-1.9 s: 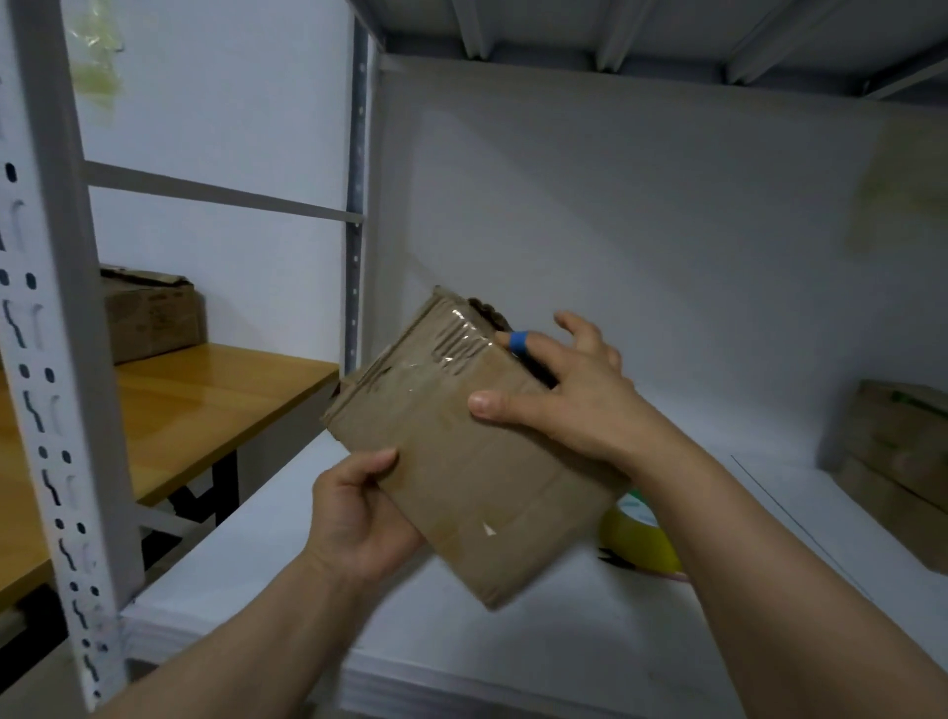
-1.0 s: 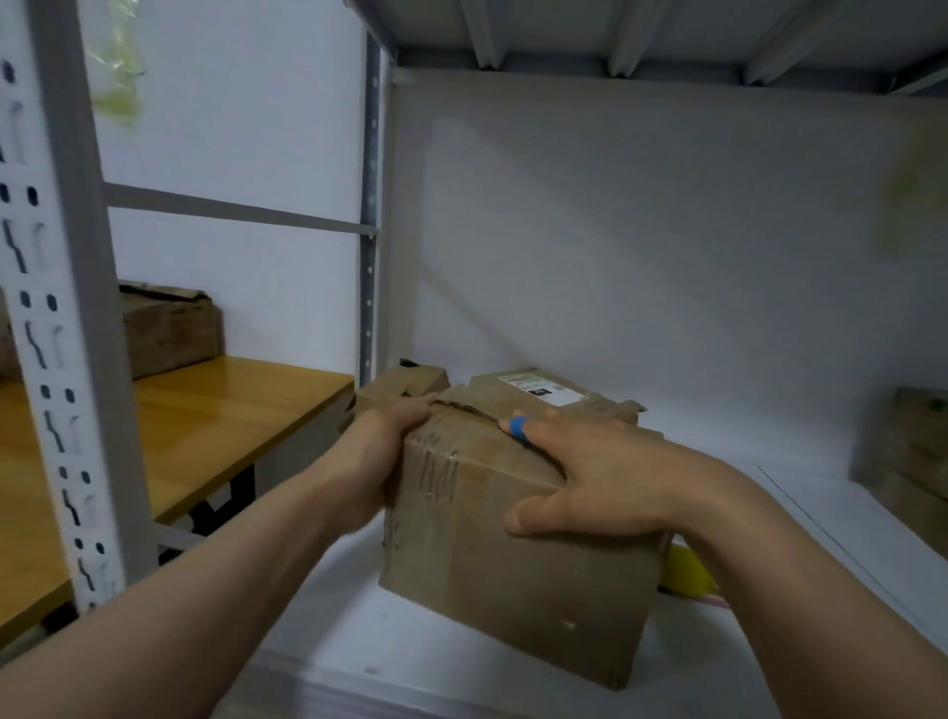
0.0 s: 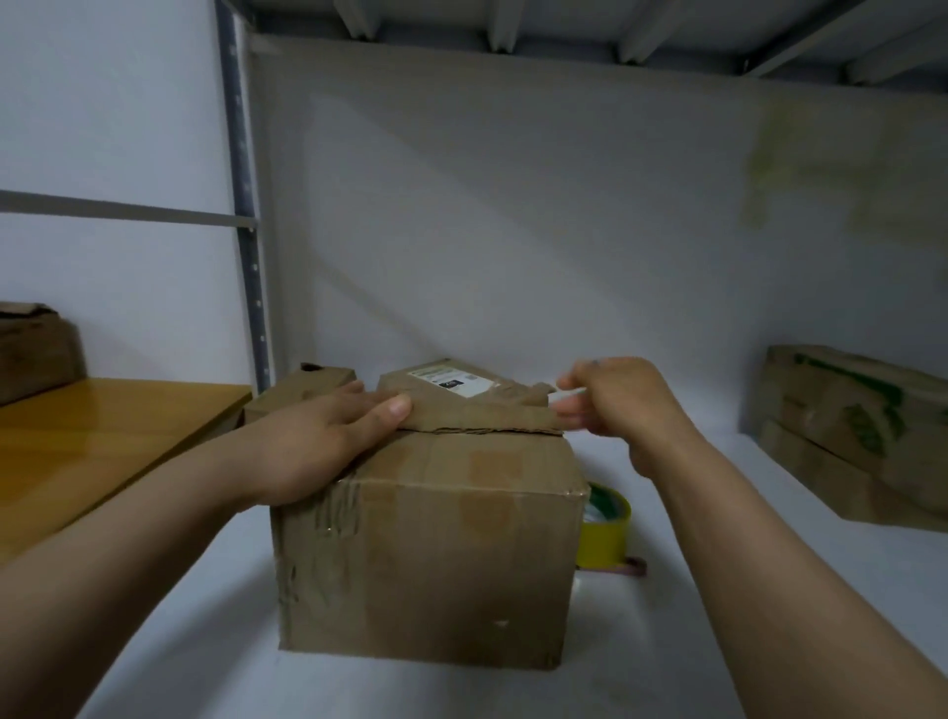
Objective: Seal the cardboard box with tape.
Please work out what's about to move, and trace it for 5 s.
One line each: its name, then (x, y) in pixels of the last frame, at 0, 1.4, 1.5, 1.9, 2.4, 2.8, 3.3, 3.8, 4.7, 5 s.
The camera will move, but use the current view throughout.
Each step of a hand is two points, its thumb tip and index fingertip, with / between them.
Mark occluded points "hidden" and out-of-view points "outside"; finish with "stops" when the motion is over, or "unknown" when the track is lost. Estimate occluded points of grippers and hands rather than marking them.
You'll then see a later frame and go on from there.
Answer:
brown cardboard box: (430, 526) (492, 526) (487, 525) (480, 535) stops
yellow tape roll: (601, 526) (587, 284) (491, 276) (450, 350) (433, 348) (416, 354) (413, 349) (420, 326) (445, 335) (445, 345)
left hand: (406, 388)/(419, 394) (490, 433)/(458, 399) (497, 427)/(463, 402) (463, 413)/(446, 411) (393, 347)/(386, 309) (420, 362)/(461, 290) (429, 282)/(437, 291) (364, 274)/(354, 275) (361, 348)/(353, 335) (369, 355)/(367, 361)
right hand: (573, 371)/(558, 387) (562, 321)/(580, 297) (479, 314)/(485, 300) (440, 361)/(442, 356) (422, 391)/(421, 357) (411, 402)/(404, 365) (404, 398)/(404, 357) (430, 380)/(453, 321) (469, 340)/(491, 292) (463, 337)/(483, 298)

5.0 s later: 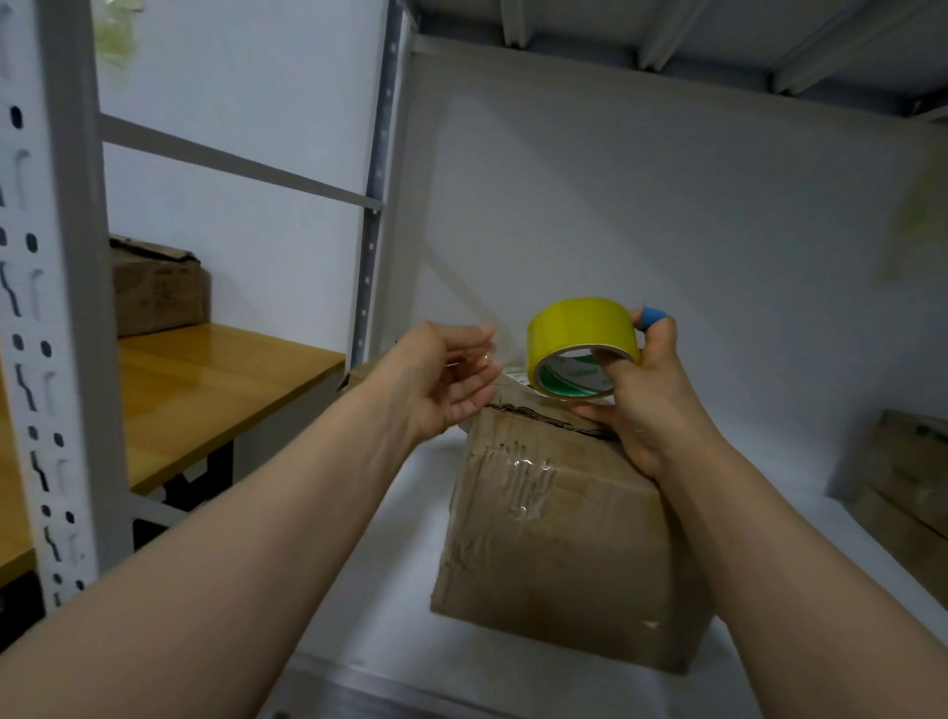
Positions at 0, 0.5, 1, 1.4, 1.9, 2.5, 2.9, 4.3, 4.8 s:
yellow tape roll: (582, 348) (584, 347) (563, 350) (568, 351) (568, 368) (570, 381) (555, 379) stops
left hand: (500, 345)/(497, 351) (487, 324)/(475, 330) (540, 435)/(539, 299) (532, 372)/(483, 297) (442, 399)/(453, 386) (417, 432)/(424, 422) (418, 467)/(428, 436) (421, 458)/(439, 421) (408, 448)/(426, 407)
right hand: (586, 343)/(614, 310) (596, 305)/(591, 322) (549, 377)/(566, 359) (561, 362)/(560, 367) (586, 337)/(573, 329) (574, 348)/(576, 306) (552, 379)/(562, 350) (571, 352)/(575, 351) (570, 350)/(573, 350)

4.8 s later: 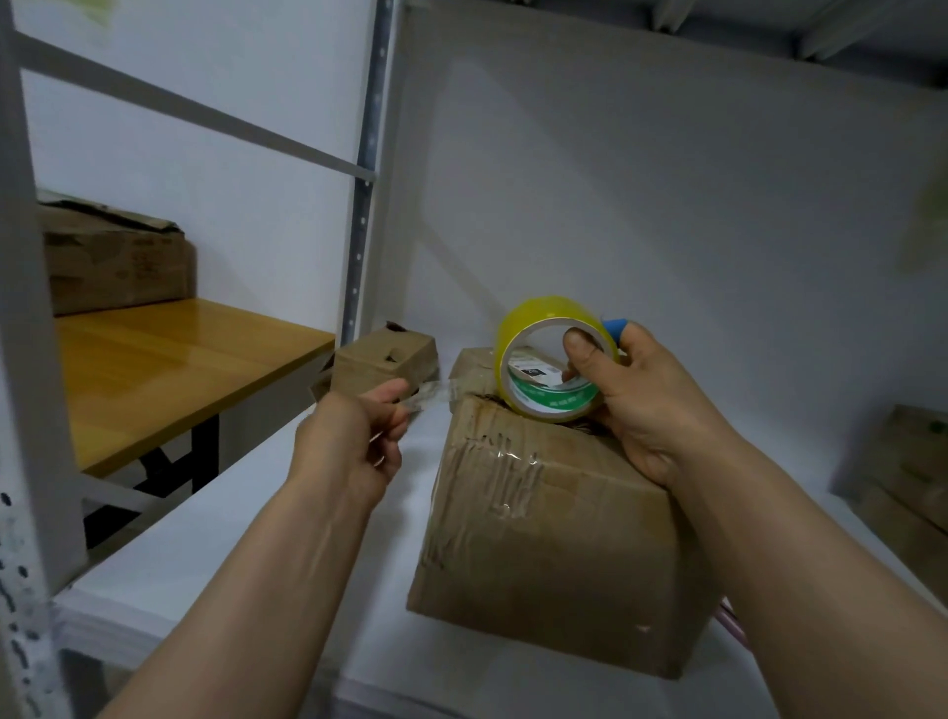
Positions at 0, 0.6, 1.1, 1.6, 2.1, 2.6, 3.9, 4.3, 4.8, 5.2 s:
brown cardboard box: (558, 534) (558, 534) (558, 534) (558, 534) (558, 534) (562, 533) (544, 509) (548, 511) (537, 514) (542, 516)
yellow tape roll: (554, 360) (548, 360) (552, 364) (552, 364) (552, 363) (541, 357) (561, 356) (626, 376) (630, 386) (622, 384)
left hand: (389, 433)/(410, 390) (412, 460)/(430, 426) (424, 474)/(451, 440) (430, 455)/(427, 459) (410, 367)/(450, 389) (517, 467)/(504, 350) (512, 422)/(544, 381) (523, 413)/(552, 374) (523, 404)/(552, 379) (598, 425)/(605, 409)
right hand: (566, 330)/(570, 331) (558, 336)/(567, 329) (565, 328)/(569, 326) (566, 326)/(568, 329) (564, 325)/(568, 331) (534, 353)/(556, 336) (601, 316)/(552, 352) (661, 295)/(646, 353) (662, 310)/(642, 365) (656, 348)/(649, 367)

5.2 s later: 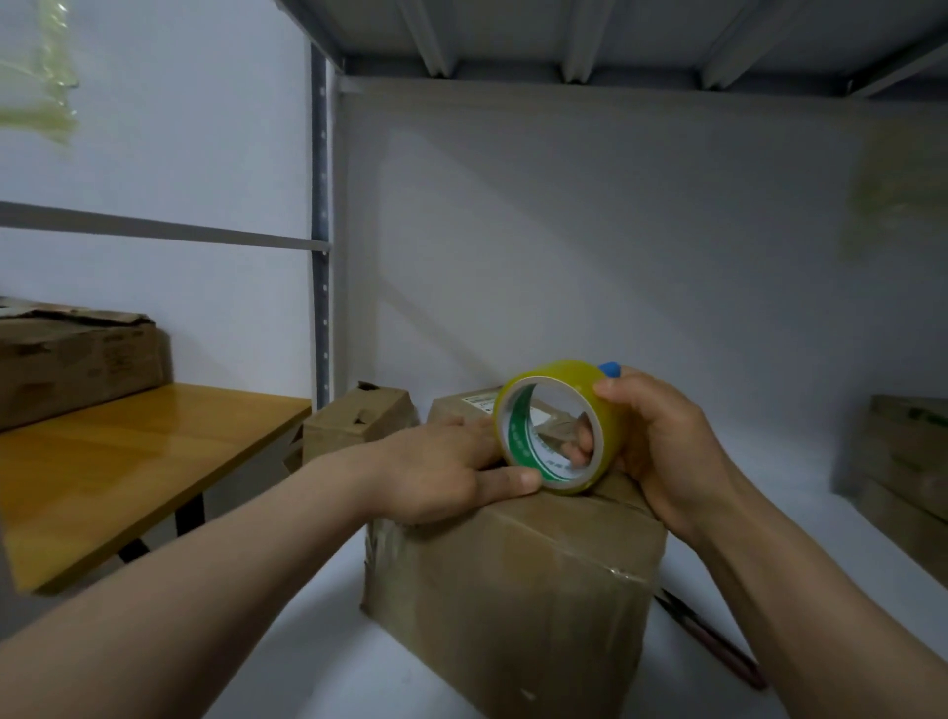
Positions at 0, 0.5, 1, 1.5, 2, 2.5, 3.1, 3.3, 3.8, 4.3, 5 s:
brown cardboard box: (511, 571) (514, 572) (514, 573) (516, 572) (523, 580) (520, 585) (525, 592) (522, 593) (522, 593) (522, 593) (504, 580)
yellow tape roll: (561, 427) (589, 437) (597, 435) (659, 455) (663, 455) (767, 522) (763, 597) (781, 607) (758, 605) (759, 608) (736, 612)
left hand: (545, 471)/(559, 450) (550, 481)/(559, 447) (553, 508)/(549, 442) (604, 525)/(576, 448) (654, 542)/(647, 459) (638, 545)/(605, 448) (659, 544)/(629, 455) (772, 665)/(721, 509) (692, 509)/(645, 427) (683, 529)/(637, 471) (420, 503)/(436, 428)
right hand: (588, 387)/(586, 406) (598, 360)/(581, 389) (620, 369)/(597, 407) (673, 358)/(666, 416) (685, 376)/(666, 412) (765, 428)/(761, 481) (755, 515)/(777, 573) (756, 509)/(783, 578) (749, 522)/(771, 592) (739, 518)/(763, 587) (794, 544)/(709, 609)

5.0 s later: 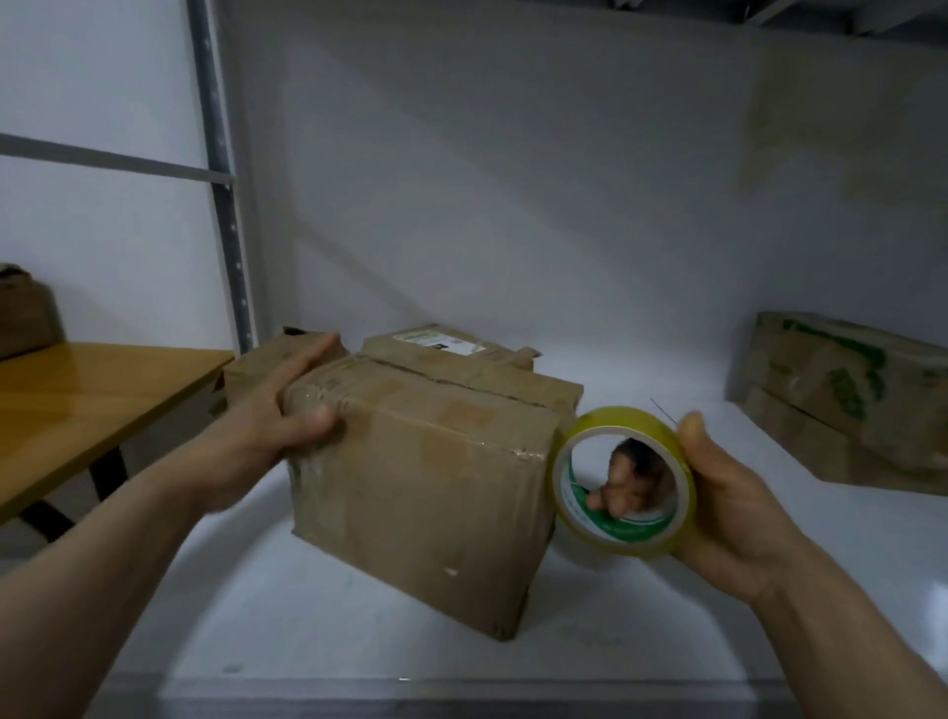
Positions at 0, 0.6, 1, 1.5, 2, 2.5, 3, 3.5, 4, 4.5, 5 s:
brown cardboard box: (430, 486) (386, 401) (380, 445) (397, 448) (426, 418) (384, 435) (373, 436) (383, 441) (389, 443) (390, 432) (394, 442)
yellow tape roll: (622, 482) (589, 315) (544, 351) (552, 351) (484, 226) (356, 235) (335, 239) (357, 248) (381, 248) (376, 254) (392, 261)
left hand: (337, 417)/(358, 357) (293, 401)/(326, 384) (292, 452)/(326, 435) (294, 451)/(327, 438) (361, 456)/(375, 485) (458, 357)/(341, 181) (443, 349)/(344, 199) (449, 361)/(405, 334) (463, 346)/(394, 303) (327, 298)/(336, 274) (340, 311)/(365, 300)
right hand: (665, 419)/(604, 485) (690, 261)/(596, 287) (600, 319)/(542, 377) (637, 350)/(514, 365) (498, 246)/(488, 289) (397, 283)/(399, 267) (358, 264)/(358, 280) (367, 240)/(375, 268) (396, 195)/(405, 241) (407, 199)/(412, 261) (414, 178)/(410, 233)

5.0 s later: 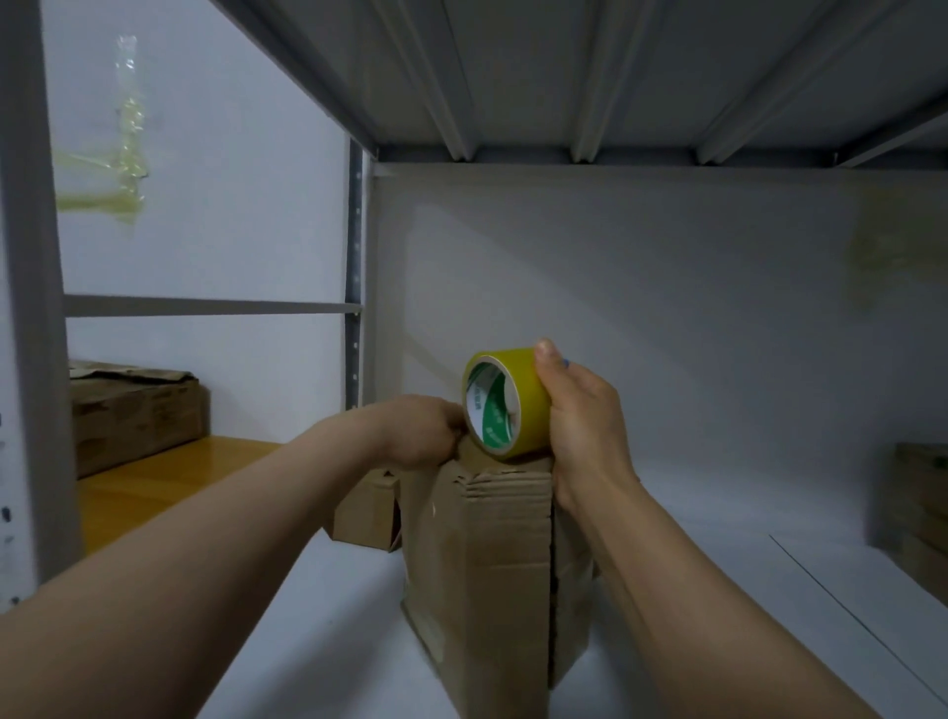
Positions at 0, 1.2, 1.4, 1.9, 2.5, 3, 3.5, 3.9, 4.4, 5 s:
brown cardboard box: (496, 575) (501, 576) (502, 577) (507, 574) (506, 574) (498, 573) (501, 569) (503, 568) (534, 538) (524, 618)
yellow tape roll: (508, 402) (533, 400) (532, 403) (551, 410) (559, 417) (622, 490) (637, 551) (602, 490) (485, 339) (431, 451)
left hand: (453, 439)/(473, 426) (567, 504)/(477, 375) (550, 497)/(482, 379) (562, 506)/(499, 419) (558, 502)/(494, 421) (518, 479)/(523, 418) (525, 481)/(538, 425) (520, 455)/(524, 420) (471, 421)/(442, 426) (479, 480)/(444, 479)
right hand: (534, 335)/(523, 374) (563, 383)/(553, 414) (557, 383)/(541, 410) (579, 371)/(557, 390) (562, 409)/(545, 405) (622, 431)/(607, 446) (646, 469)/(596, 491) (548, 609)/(558, 547) (600, 449)/(608, 392) (525, 547)/(548, 514)

